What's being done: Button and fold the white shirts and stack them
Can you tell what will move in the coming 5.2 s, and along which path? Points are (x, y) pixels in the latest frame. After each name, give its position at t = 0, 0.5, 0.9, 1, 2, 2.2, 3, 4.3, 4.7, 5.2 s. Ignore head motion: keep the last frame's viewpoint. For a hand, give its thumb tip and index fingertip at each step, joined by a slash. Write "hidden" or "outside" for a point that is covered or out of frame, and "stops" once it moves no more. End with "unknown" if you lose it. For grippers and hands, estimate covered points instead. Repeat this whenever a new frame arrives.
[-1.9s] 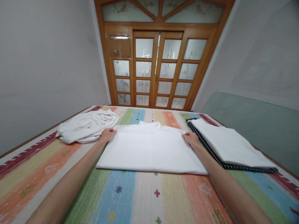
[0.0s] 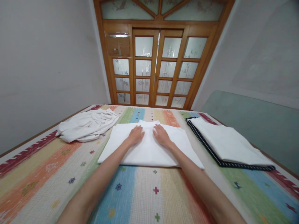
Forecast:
left hand: (142, 133)/(142, 130) (132, 134)/(131, 129) (133, 143)/(130, 137) (145, 152)/(143, 143) (107, 149)/(108, 145) (109, 144)/(109, 144) (114, 138)/(114, 136) (119, 152)/(117, 144) (145, 159)/(144, 148) (158, 166)/(159, 154)
right hand: (155, 132)/(154, 128) (166, 135)/(167, 131) (162, 142)/(165, 136) (149, 153)/(149, 142) (192, 153)/(192, 151) (192, 153)/(192, 150) (193, 151)/(193, 147) (201, 170)/(199, 158) (172, 146)/(168, 142) (146, 128)/(147, 124)

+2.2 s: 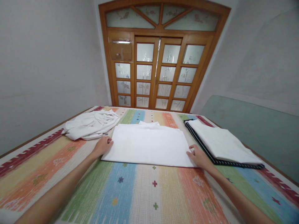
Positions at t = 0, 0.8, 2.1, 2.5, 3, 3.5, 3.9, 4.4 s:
white collared shirt: (149, 145) (151, 146) (151, 146) (151, 146) (149, 147) (152, 151) (146, 157) (143, 156)
left hand: (112, 142)/(111, 142) (116, 136)/(116, 136) (121, 150)/(119, 143) (145, 156)/(144, 147) (157, 162)/(158, 152) (144, 158)/(149, 150) (124, 140)/(123, 130) (131, 138)/(129, 133)
right hand: (188, 152)/(189, 150) (189, 150)/(190, 147) (196, 167)/(195, 157) (170, 145)/(167, 141) (146, 129)/(147, 125) (152, 129)/(156, 124) (162, 138)/(166, 128) (162, 143)/(160, 136)

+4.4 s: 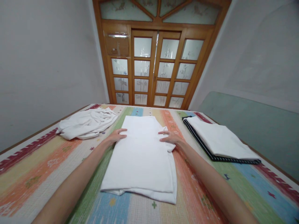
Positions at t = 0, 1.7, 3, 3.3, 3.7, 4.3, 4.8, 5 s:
white collared shirt: (142, 154) (148, 157) (147, 156) (146, 155) (146, 155) (146, 155) (147, 151) (148, 150)
left hand: (129, 136)/(126, 131) (134, 132)/(124, 134) (127, 133)/(127, 133) (126, 133)/(127, 133) (135, 134)/(137, 132) (139, 142)/(139, 134) (139, 134)/(139, 134) (134, 140)/(130, 141)
right hand: (160, 141)/(159, 133) (166, 135)/(169, 133) (160, 136)/(159, 133) (161, 138)/(159, 133) (151, 141)/(149, 135) (162, 145)/(166, 137) (155, 177)/(140, 166) (174, 157)/(164, 152)

